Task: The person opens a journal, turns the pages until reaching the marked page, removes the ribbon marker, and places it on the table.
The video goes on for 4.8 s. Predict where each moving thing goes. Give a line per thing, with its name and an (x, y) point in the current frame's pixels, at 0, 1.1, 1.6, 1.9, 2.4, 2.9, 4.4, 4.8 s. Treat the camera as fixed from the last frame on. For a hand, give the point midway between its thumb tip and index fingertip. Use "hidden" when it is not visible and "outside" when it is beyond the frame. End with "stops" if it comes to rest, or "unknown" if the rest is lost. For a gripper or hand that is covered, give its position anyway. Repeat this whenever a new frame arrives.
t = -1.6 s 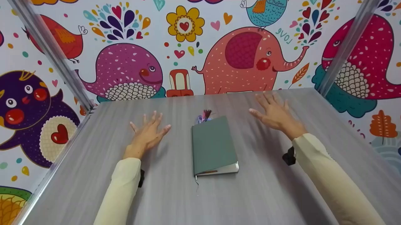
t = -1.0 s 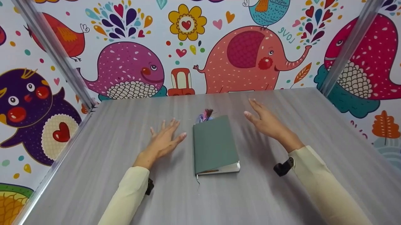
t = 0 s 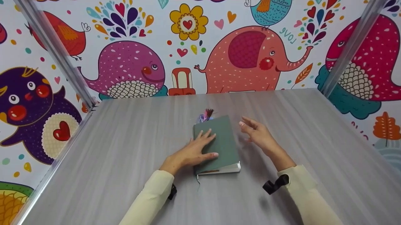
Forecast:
green journal: (217, 145) (217, 148) (217, 148) (217, 148) (217, 147) (216, 145) (201, 147) (197, 147)
left hand: (217, 147) (221, 155) unknown
right hand: (240, 123) (234, 140) (232, 145) (232, 145) (232, 141) (229, 135) (215, 152) (215, 157)

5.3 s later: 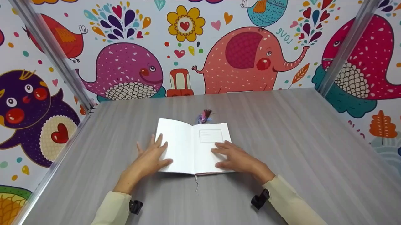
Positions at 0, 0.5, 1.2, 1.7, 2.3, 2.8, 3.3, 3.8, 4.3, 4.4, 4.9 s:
left hand: (169, 154) (190, 159) (201, 155) unknown
right hand: (215, 160) (215, 161) (216, 162) (218, 164) (219, 166) (219, 165) (219, 164) (228, 159) (231, 143) stops

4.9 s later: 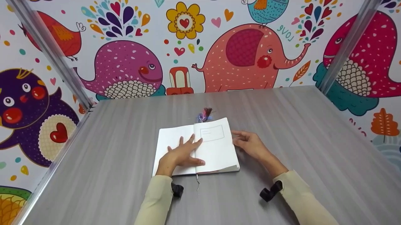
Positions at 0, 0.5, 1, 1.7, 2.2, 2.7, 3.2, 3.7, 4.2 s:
right hand: (233, 139) (231, 143) (231, 142) (228, 137) (221, 130) (205, 138) (194, 155) (192, 165) (194, 171)

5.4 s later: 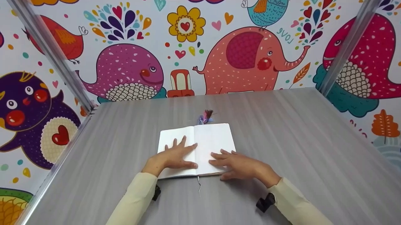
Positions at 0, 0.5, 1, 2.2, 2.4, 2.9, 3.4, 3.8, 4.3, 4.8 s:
right hand: (215, 172) (217, 168) (219, 168) (226, 147) (226, 142) (232, 137) (229, 142) stops

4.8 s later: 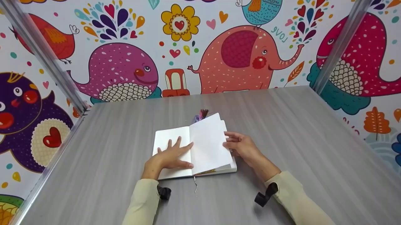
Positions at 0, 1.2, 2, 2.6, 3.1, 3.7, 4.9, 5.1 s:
left hand: (193, 157) (164, 133) (164, 122) (178, 150) (185, 155) unknown
right hand: (223, 142) (201, 141) (188, 161) unknown

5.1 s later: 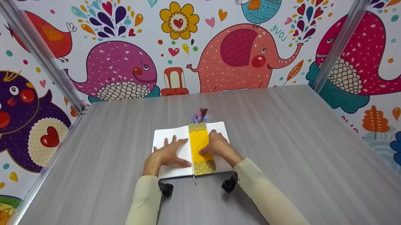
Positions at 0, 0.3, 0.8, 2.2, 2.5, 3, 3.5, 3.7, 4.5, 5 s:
yellow bookmark with blue tassel: (202, 148) (202, 147) (206, 146) (246, 108) (243, 109) (247, 129) (250, 137) (249, 138) stops
right hand: (205, 147) (205, 149) (209, 141) (251, 107) (249, 108) (253, 128) (255, 136) (254, 138) (255, 142) (251, 138)

